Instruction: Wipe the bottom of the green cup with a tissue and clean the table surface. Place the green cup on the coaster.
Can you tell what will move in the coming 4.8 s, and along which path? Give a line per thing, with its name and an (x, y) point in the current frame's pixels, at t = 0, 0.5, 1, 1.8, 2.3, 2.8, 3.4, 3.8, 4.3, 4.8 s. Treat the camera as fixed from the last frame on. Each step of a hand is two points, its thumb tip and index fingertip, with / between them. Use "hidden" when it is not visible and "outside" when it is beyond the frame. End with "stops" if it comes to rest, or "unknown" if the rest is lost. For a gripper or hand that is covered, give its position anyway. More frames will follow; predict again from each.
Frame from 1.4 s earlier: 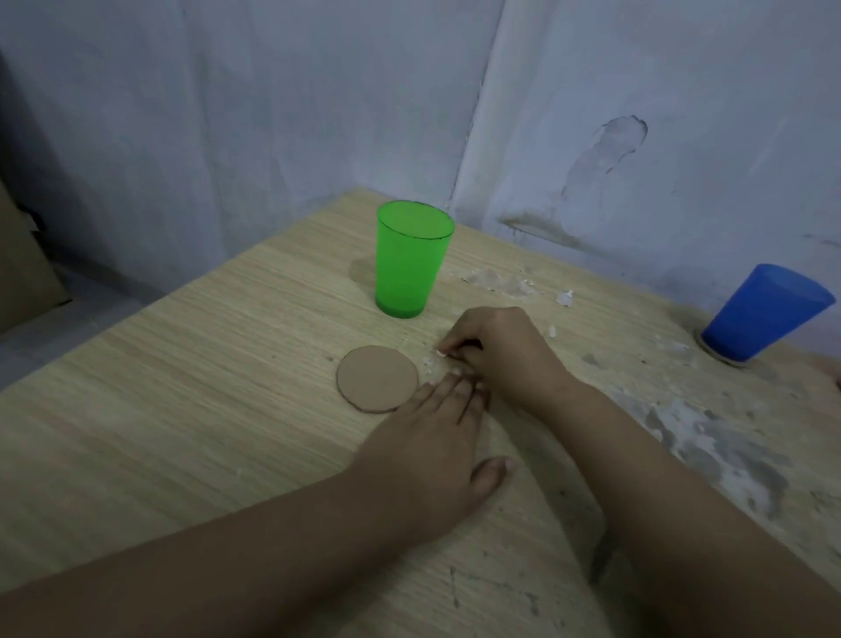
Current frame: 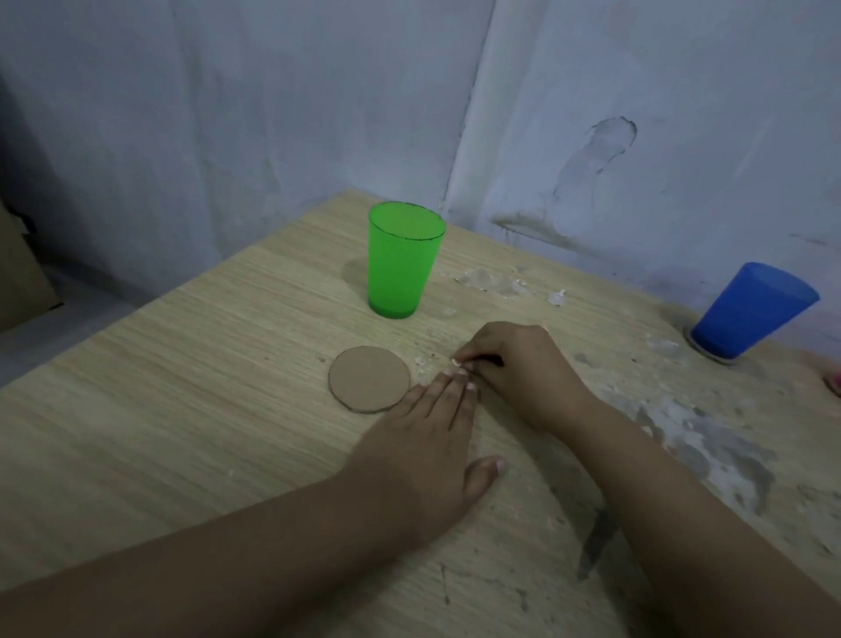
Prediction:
white tissue scraps: (456, 364) (487, 338) (496, 369) outside outside hidden outside hidden hidden hidden
left hand: (502, 450)/(478, 368) (504, 446)/(483, 370) (490, 434)/(479, 386) outside outside unknown
right hand: (471, 361)/(455, 356) (513, 338)/(491, 332) (508, 373)/(495, 360) outside outside unknown

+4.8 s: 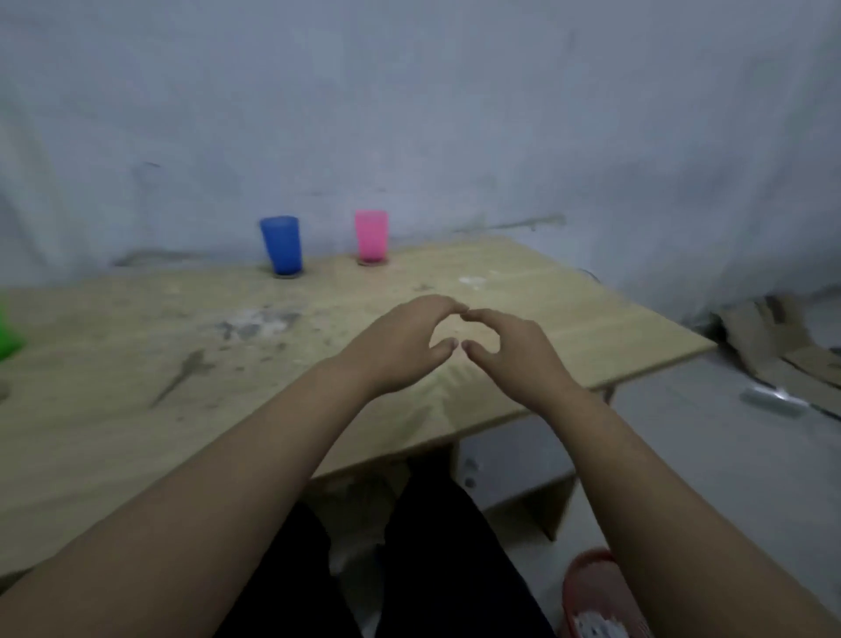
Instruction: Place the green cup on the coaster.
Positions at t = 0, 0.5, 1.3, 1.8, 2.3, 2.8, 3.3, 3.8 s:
green plastic cup: (7, 335) (7, 335) (7, 335) (27, 311) (203, 262) (249, 261) (210, 257) (195, 266)
round cardboard coaster: (4, 392) (4, 392) outside outside (145, 305) (209, 290) (203, 296) hidden
left hand: (452, 339)/(465, 304) (95, 357)/(100, 326) (2, 381)/outside (7, 385)/outside (153, 305)/(120, 269) (218, 291)/(191, 262) (214, 284)/(183, 265) (201, 294)/(179, 266)
right hand: (465, 343)/(460, 314) (150, 348)/(133, 316) outside/(22, 284) outside/(23, 294) (172, 269)/(202, 247) (225, 267)/(246, 244) (184, 264)/(206, 246) (176, 279)/(196, 256)

